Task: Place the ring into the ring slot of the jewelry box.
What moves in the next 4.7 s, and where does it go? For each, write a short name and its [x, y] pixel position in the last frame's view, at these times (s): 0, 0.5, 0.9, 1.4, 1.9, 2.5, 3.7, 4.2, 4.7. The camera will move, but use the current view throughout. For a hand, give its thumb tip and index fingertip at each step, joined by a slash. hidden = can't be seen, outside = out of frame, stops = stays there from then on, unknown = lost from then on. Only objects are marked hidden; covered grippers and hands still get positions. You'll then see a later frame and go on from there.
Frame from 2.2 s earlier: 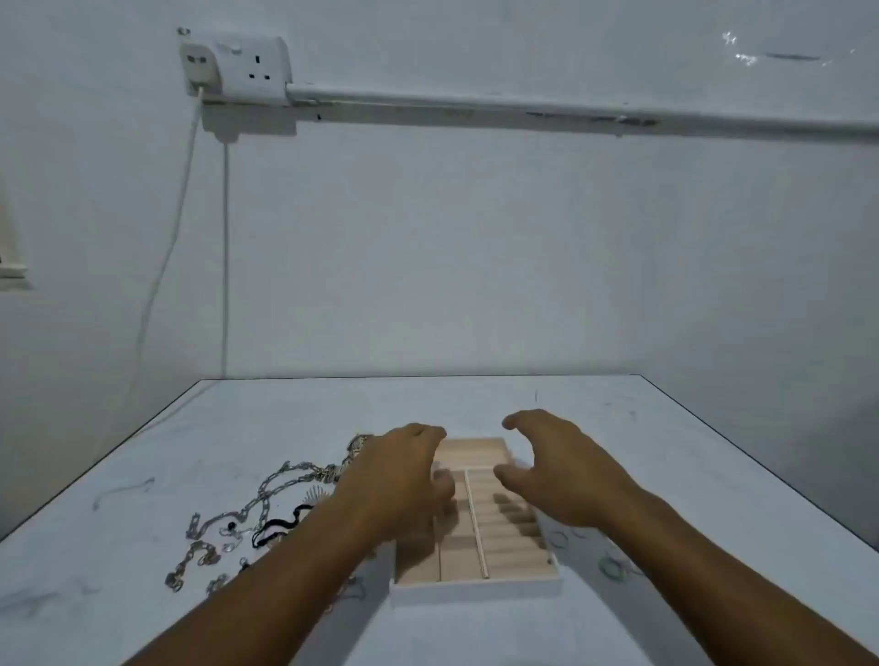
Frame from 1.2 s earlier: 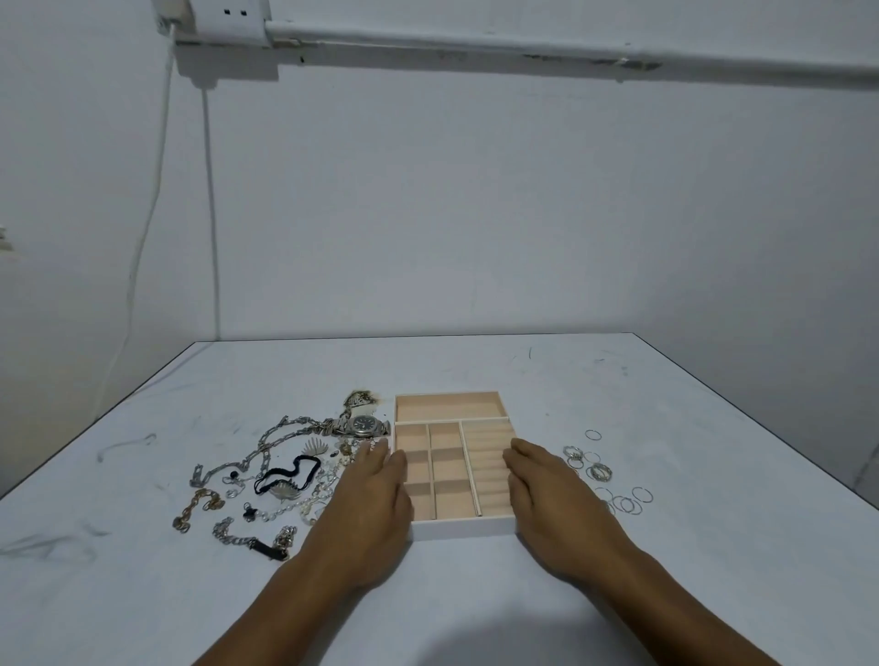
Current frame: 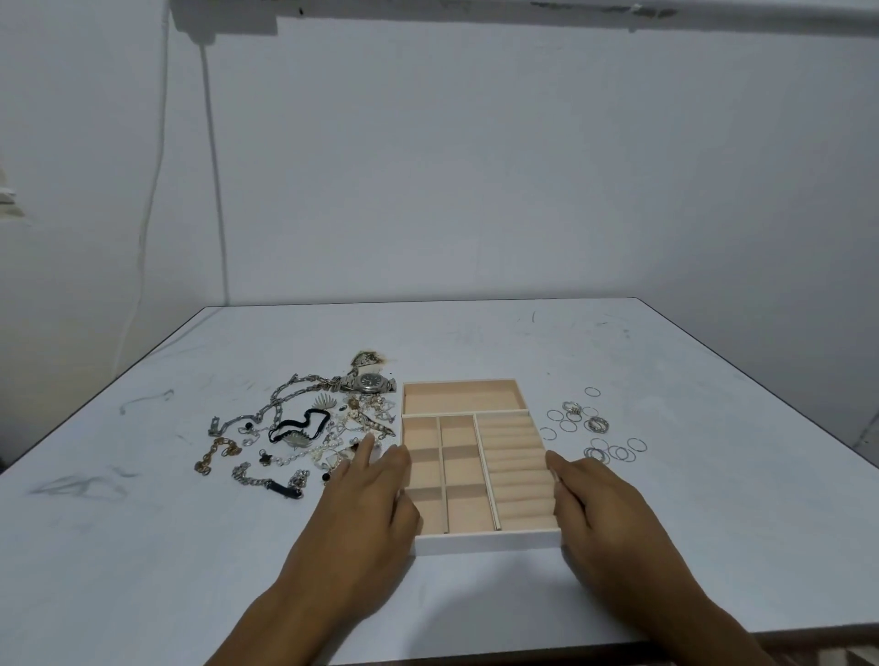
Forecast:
white jewelry box with beige lining: [474, 461] [482, 489] stops
thin metal ring: [595, 456] [595, 456] [595, 456] [595, 456] [595, 456] hidden [495, 430] [493, 440] [494, 443]
thin metal ring: hidden hidden hidden hidden hidden hidden [562, 425] [517, 429] [521, 432]
left hand: [399, 478]/[414, 473] [401, 504]/[419, 477] [450, 480]/[445, 436] [581, 441]/[564, 426] [605, 450]/[598, 436] [595, 441]/[598, 442] [495, 425]/[501, 424] stops
right hand: [562, 479]/[535, 457] [575, 509]/[548, 470] [563, 506]/[555, 463] [630, 461]/[616, 438] [624, 448]/[618, 441] [622, 449]/[608, 436] [559, 421]/[567, 421] [514, 425]/[519, 430] [523, 426]/[525, 434]

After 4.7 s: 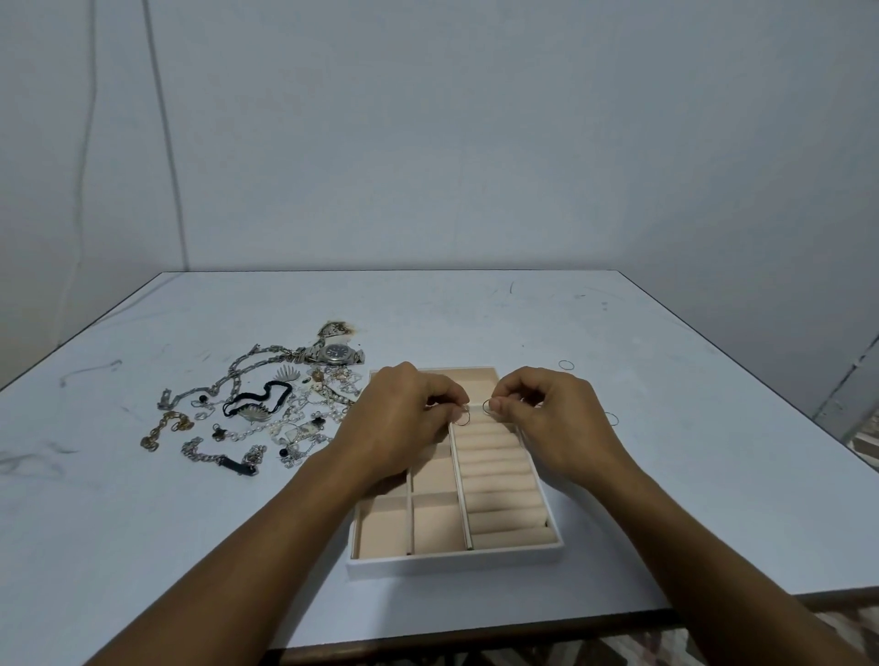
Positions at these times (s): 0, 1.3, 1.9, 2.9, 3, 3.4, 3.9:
left hand: [463, 405]/[468, 404] [450, 409]/[475, 408] [442, 401]/[460, 393] [467, 401]/[482, 397] [495, 400]/[503, 395] [573, 426]/[566, 407] [558, 429]/[542, 424]
right hand: [492, 401]/[494, 409] [496, 407]/[491, 416] [488, 407]/[481, 414] [508, 405]/[495, 397] [540, 401]/[525, 390] [610, 417]/[603, 409] [593, 428]/[603, 428]

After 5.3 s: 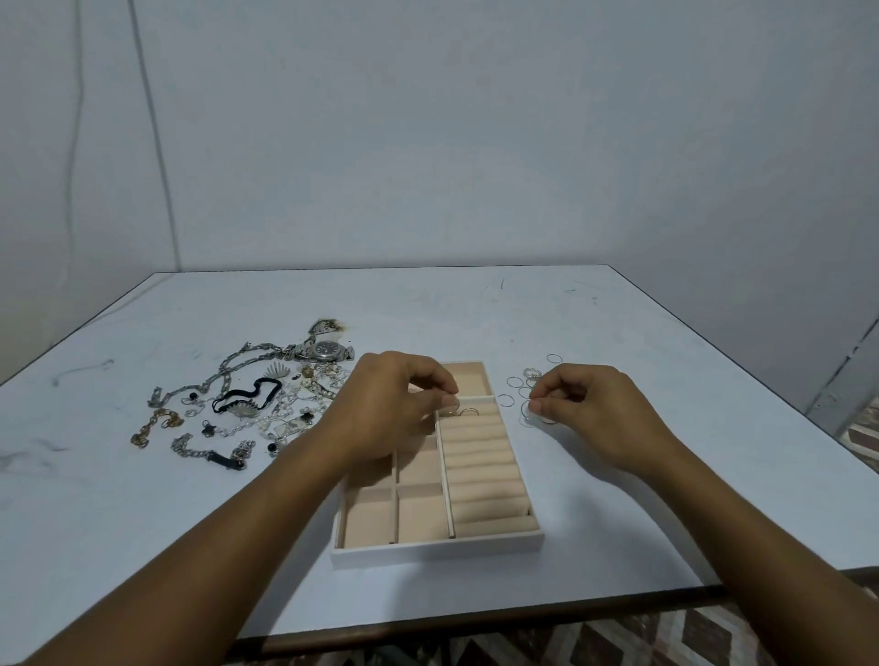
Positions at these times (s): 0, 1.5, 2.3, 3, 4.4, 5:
thin metal ring: [533, 405] [484, 411] stops
left hand: [454, 395]/[456, 395] [446, 401]/[453, 400] [439, 414]/[459, 414] [469, 400]/[483, 396] [553, 404]/[538, 392] [536, 374]/[519, 368]
right hand: [529, 406]/[534, 406] [503, 405]/[473, 406] [526, 403]/[492, 410] [570, 390]/[548, 387] [592, 410]/[589, 406] [550, 447]/[557, 436]

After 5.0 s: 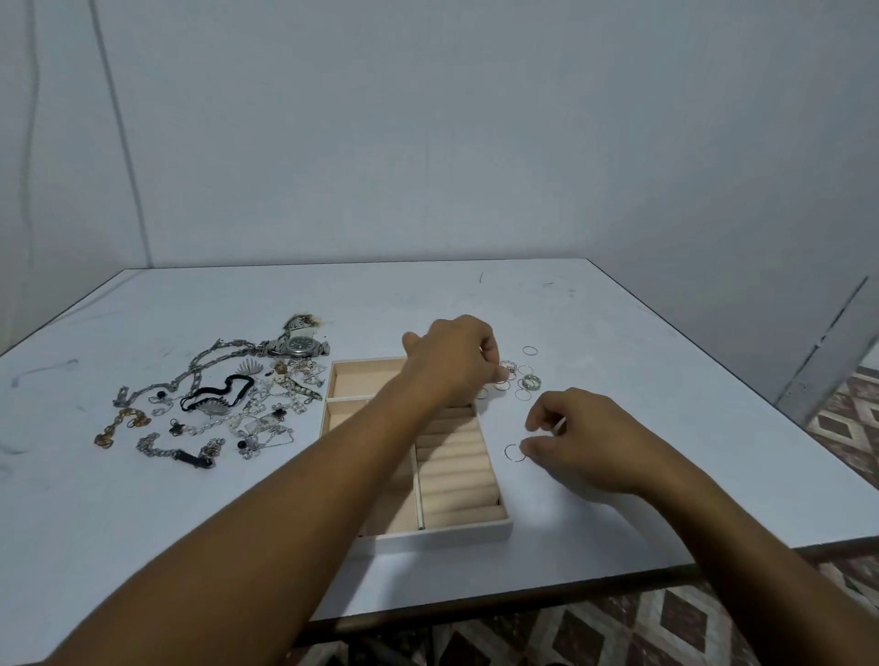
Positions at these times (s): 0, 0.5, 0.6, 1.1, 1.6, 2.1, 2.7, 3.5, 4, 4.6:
thin metal ring: [505, 371] [435, 392] [436, 398] [439, 409] [440, 411] stops
thin metal ring: [515, 452] [521, 465] [522, 468] [528, 479] [516, 476] [492, 404] [474, 409] [450, 416] [454, 417] hidden
left hand: [509, 366]/[492, 361] [436, 383]/[438, 380] [436, 385]/[439, 383] [441, 398]/[442, 395] [444, 404]/[446, 401] [443, 401]/[449, 400] [445, 406]/[453, 405] [420, 401]/[443, 392] [427, 397]/[448, 393] [488, 387]/[496, 378]
right hand: [521, 438]/[528, 427] [515, 452]/[518, 448] [521, 456]/[518, 449] [544, 481]/[538, 472] [535, 472]/[537, 472] [515, 393]/[508, 396] [491, 397]/[481, 398] [468, 405]/[447, 405] [494, 410]/[453, 409] [571, 390]/[554, 377]

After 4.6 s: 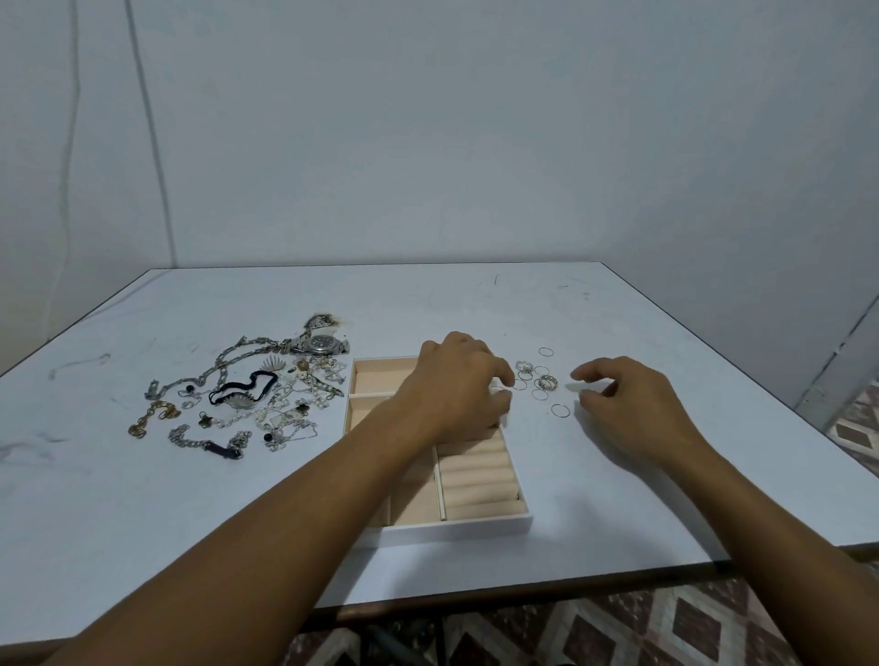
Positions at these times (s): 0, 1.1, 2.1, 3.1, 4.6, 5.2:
thin metal ring: hidden hidden [462, 383] [446, 423] [449, 428] [442, 432]
thin metal ring: [560, 409] [557, 416] [550, 426] [507, 415] [487, 414] [467, 430]
left hand: [505, 385]/[513, 377] [494, 392]/[486, 368] [464, 378]/[456, 374] [446, 414]/[451, 414] [434, 438]/[468, 423] [408, 423]/[428, 398]
right hand: [587, 390]/[570, 377] [555, 412]/[561, 414] [548, 418]/[559, 417] [532, 408]/[518, 412] [502, 403]/[492, 405] [475, 411]/[466, 420]

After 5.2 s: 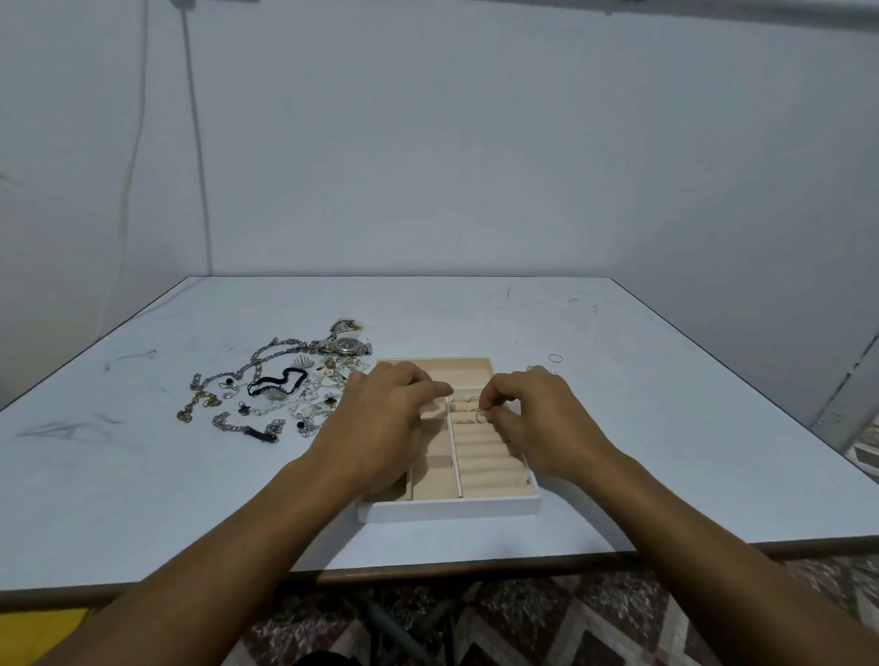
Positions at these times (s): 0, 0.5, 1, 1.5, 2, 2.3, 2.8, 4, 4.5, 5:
thin metal ring: hidden hidden hidden hidden hidden hidden hidden [524, 389] [508, 382] [462, 400]
thin metal ring: hidden hidden hidden hidden hidden hidden hidden [549, 410] [532, 412] [506, 403]
left hand: [432, 408]/[448, 391] [428, 402]/[453, 374] [448, 387]/[470, 360] [503, 358]/[512, 348] [512, 384]/[515, 369] [508, 374]/[509, 363] [509, 376]/[504, 361] [527, 383]/[520, 368] [510, 376]/[504, 372] [463, 391]/[467, 390]
right hand: [491, 404]/[483, 412] [501, 412]/[478, 420] [503, 414]/[475, 417] [568, 386]/[541, 374] [548, 385]/[538, 388] [551, 389]/[545, 394] [547, 392]/[553, 395] [551, 407]/[561, 407] [533, 411]/[539, 411] [510, 401]/[510, 399]

